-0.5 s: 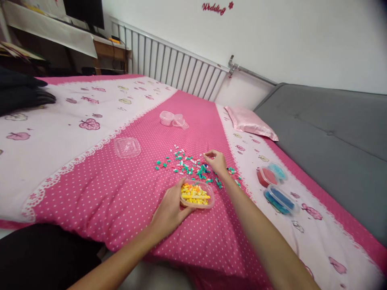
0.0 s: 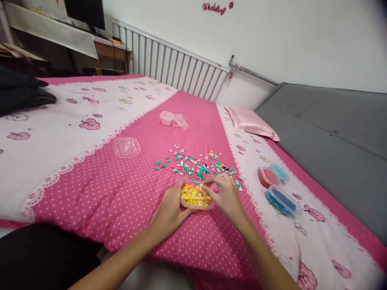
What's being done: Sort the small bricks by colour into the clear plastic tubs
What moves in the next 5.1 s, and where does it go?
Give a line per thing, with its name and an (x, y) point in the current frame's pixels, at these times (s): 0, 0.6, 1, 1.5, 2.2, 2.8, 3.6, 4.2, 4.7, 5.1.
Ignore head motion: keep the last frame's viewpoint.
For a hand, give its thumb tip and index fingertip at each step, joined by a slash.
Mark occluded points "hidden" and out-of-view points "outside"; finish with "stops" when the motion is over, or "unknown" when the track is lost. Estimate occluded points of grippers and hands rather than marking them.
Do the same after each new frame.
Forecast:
right hand: (202, 184)/(202, 185) (243, 190)/(240, 185) (236, 190)/(239, 182) (234, 169)/(233, 169) (213, 188)/(211, 190) (230, 167)/(225, 167) (223, 163)/(223, 163) (213, 195)/(212, 194) (230, 183)/(226, 182) (227, 162)/(227, 163)

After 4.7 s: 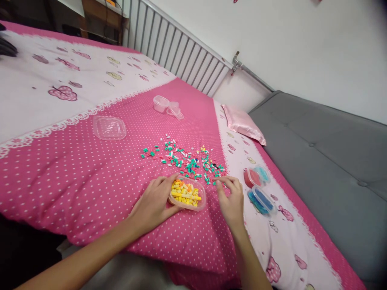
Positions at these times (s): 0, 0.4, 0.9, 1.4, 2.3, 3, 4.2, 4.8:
right hand: (219, 180)/(214, 179) (217, 160)/(216, 160) (213, 157)/(214, 159) (202, 194)/(199, 192) (209, 164)/(206, 164) (210, 163)/(208, 162) (199, 193)/(197, 193) (198, 194)/(197, 192)

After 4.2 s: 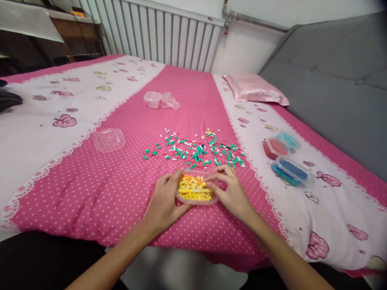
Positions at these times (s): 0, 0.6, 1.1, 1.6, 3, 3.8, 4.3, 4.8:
clear plastic tub of yellow and orange bricks: (196, 188) (196, 189) (196, 187) (197, 187) (197, 174) (196, 181) (196, 185) (195, 184)
left hand: (190, 199)/(185, 171) (190, 199)/(185, 171) (188, 196)/(183, 170) (189, 197)/(184, 172) (195, 186)/(188, 155) unknown
right hand: (206, 181)/(204, 182) (205, 183)/(204, 181) (220, 154)/(214, 154) unknown

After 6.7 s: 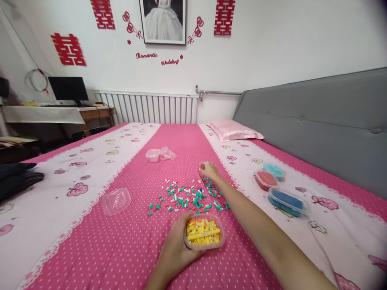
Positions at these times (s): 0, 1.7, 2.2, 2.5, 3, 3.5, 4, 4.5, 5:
clear plastic tub of yellow and orange bricks: (204, 231) (199, 227) (199, 227) (200, 227) (200, 227) (187, 228) (195, 235) (196, 237) (196, 238)
left hand: (203, 248)/(194, 214) (201, 240)/(190, 212) (200, 243)/(188, 212) (201, 242)/(190, 212) (200, 243)/(189, 212) (192, 241)/(178, 215) (196, 256)/(184, 220) stops
right hand: (197, 168)/(199, 165) (197, 207)/(195, 206) unknown

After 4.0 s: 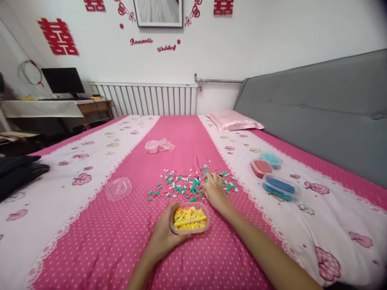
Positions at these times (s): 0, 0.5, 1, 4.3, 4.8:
right hand: (201, 189)/(200, 190) (202, 192)/(200, 195) (202, 189)/(202, 191) (234, 190)/(237, 181) (234, 189)/(237, 182)

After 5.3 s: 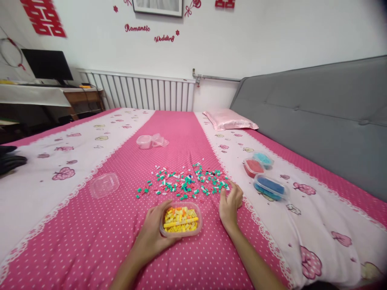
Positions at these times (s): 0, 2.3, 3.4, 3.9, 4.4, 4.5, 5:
left hand: (178, 232)/(171, 204) (184, 257)/(170, 207) (142, 200)/(145, 198) (143, 201)/(140, 196) (143, 200)/(145, 199) (146, 201)/(144, 196) (141, 187)/(147, 184)
right hand: (225, 189)/(227, 182) (220, 202)/(222, 193) stops

